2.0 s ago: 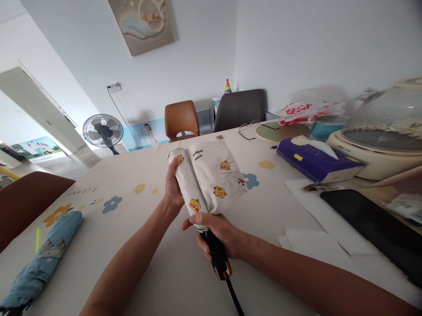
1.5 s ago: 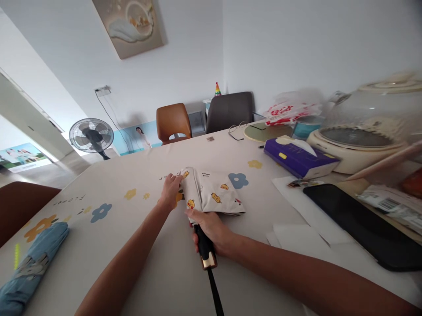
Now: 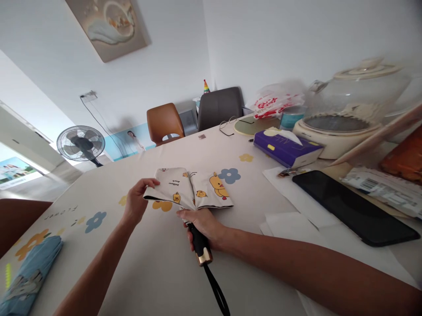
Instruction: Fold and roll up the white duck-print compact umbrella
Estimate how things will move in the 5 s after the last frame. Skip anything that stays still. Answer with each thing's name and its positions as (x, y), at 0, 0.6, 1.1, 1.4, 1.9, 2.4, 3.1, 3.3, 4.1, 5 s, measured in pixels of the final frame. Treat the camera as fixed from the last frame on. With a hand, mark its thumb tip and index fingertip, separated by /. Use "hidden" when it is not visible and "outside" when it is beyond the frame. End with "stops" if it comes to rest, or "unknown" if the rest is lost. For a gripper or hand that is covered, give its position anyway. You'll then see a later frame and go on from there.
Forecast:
white duck-print compact umbrella: (189, 198) (187, 201) (187, 201) (185, 201) (184, 202) (183, 202) (184, 197) (182, 198) (184, 194) (175, 199)
left hand: (154, 192)/(154, 189) (151, 197)/(147, 199) (152, 205)/(147, 208) (148, 195)/(150, 192) (156, 172)/(155, 182) (157, 179)/(158, 186) (182, 178)/(184, 179) (178, 179)/(180, 178) (169, 173)/(177, 175) (159, 174)/(180, 176)
right hand: (178, 213)/(182, 218) (194, 193)/(189, 220) (182, 211)/(189, 221) (183, 219)/(189, 222) (181, 220)/(187, 224) (187, 199)/(188, 222) (184, 200)/(186, 215) (190, 195)/(182, 213) (181, 210)/(188, 220) (173, 227)/(180, 237)

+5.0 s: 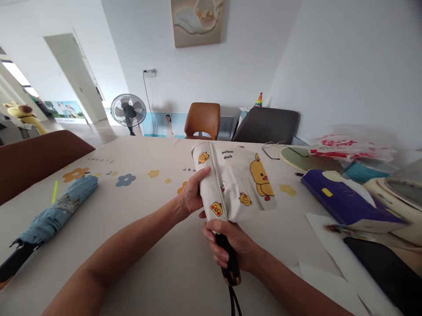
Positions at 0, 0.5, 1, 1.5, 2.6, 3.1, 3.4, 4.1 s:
white duck-print compact umbrella: (215, 197) (208, 205) (213, 199) (209, 199) (211, 210) (212, 210) (211, 209) (210, 204)
left hand: (208, 168)/(223, 177) (185, 152)/(213, 158) (176, 153)/(183, 158) (175, 148)/(175, 165) (210, 175)/(211, 170) (243, 200)/(251, 207) (249, 197)/(251, 200) (176, 194)/(175, 194)
right hand: (207, 223)/(211, 236) (201, 236)/(212, 251) (215, 231)/(208, 226) (212, 232)/(205, 229) (200, 222)/(207, 235) (203, 218)/(207, 233) (203, 218)/(206, 232) (205, 215)/(208, 231)

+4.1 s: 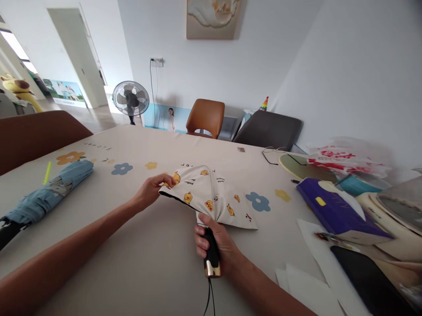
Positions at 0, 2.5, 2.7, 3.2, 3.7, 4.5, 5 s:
white duck-print compact umbrella: (206, 200) (230, 192) (224, 194) (209, 201) (205, 203) (207, 200) (212, 203)
left hand: (173, 187)/(172, 187) (209, 168)/(211, 170) (210, 165)/(209, 169) (205, 160)/(205, 158) (245, 209)/(249, 215) (253, 205)/(255, 206) (196, 179)/(207, 176)
right hand: (200, 211)/(202, 227) (209, 209)/(209, 230) (210, 204)/(211, 223) (201, 209)/(203, 226) (198, 219)/(203, 230) (200, 220)/(202, 224) (198, 213)/(201, 223)

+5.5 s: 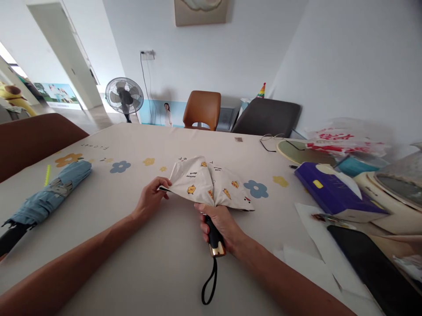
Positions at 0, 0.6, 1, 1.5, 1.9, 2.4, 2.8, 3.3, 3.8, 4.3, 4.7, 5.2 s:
white duck-print compact umbrella: (206, 190) (206, 190) (206, 189) (207, 189) (208, 187) (217, 184) (209, 187) (203, 189) (204, 198) stops
left hand: (165, 191)/(167, 189) (159, 190)/(163, 191) (168, 183)/(171, 182) (189, 167)/(193, 164) (189, 161)/(187, 165) (192, 166)/(194, 162) (212, 165)/(209, 160) (194, 151)/(208, 155) (202, 166)/(197, 162) (236, 184)/(249, 189) (240, 193)/(243, 200) (222, 159)/(228, 161)
right hand: (196, 204)/(203, 212) (201, 199)/(207, 212) (201, 202)/(206, 211) (202, 201)/(208, 214) (204, 201)/(209, 218) (206, 197)/(209, 216) (197, 211)/(202, 232) (191, 220)/(198, 237) (193, 213)/(196, 228) stops

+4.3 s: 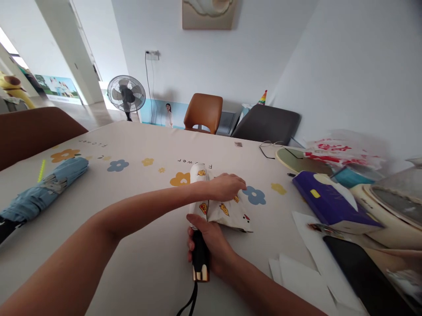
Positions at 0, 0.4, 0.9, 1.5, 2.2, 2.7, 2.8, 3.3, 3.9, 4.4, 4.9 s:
white duck-print compact umbrella: (200, 204) (200, 206) (201, 204) (201, 198) (202, 193) (205, 191) (208, 189) (207, 187) (205, 194) (212, 193) (200, 198)
left hand: (235, 190)/(247, 196) (238, 199)/(241, 206) (222, 164)/(228, 167) (182, 178)/(180, 175) (184, 170)/(186, 173) (187, 173)/(190, 170) (187, 173)/(189, 170) (188, 175)/(192, 167) (212, 166)/(212, 152) (213, 179)/(207, 165) (201, 175)/(213, 184)
right hand: (189, 215)/(191, 229) (189, 216)/(191, 229) (189, 216)/(191, 230) (195, 206)/(194, 222) (197, 202)/(198, 215) (199, 200)/(200, 212) (200, 200)/(201, 211) (201, 202)/(200, 217) (195, 208)/(198, 221) (198, 208)/(201, 222) (190, 224)/(193, 239)

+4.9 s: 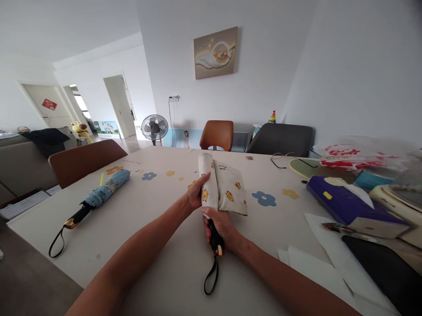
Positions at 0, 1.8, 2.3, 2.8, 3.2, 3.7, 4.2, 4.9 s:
white duck-print compact umbrella: (210, 190) (224, 198) (221, 194) (220, 195) (220, 194) (215, 193) (211, 195) (223, 192)
left hand: (211, 173)/(221, 182) (256, 192)/(260, 197) (197, 191)/(198, 188) (198, 188)/(196, 189) (198, 191)/(196, 187) (204, 166)/(203, 172) (201, 173)/(199, 175) (231, 177)/(228, 179)
right hand: (203, 209)/(206, 221) (214, 201)/(212, 206) (212, 199)/(213, 207) (224, 192)/(215, 206) (215, 197)/(214, 208) (211, 200)/(211, 209) (208, 201)/(209, 209) (212, 206)/(213, 210)

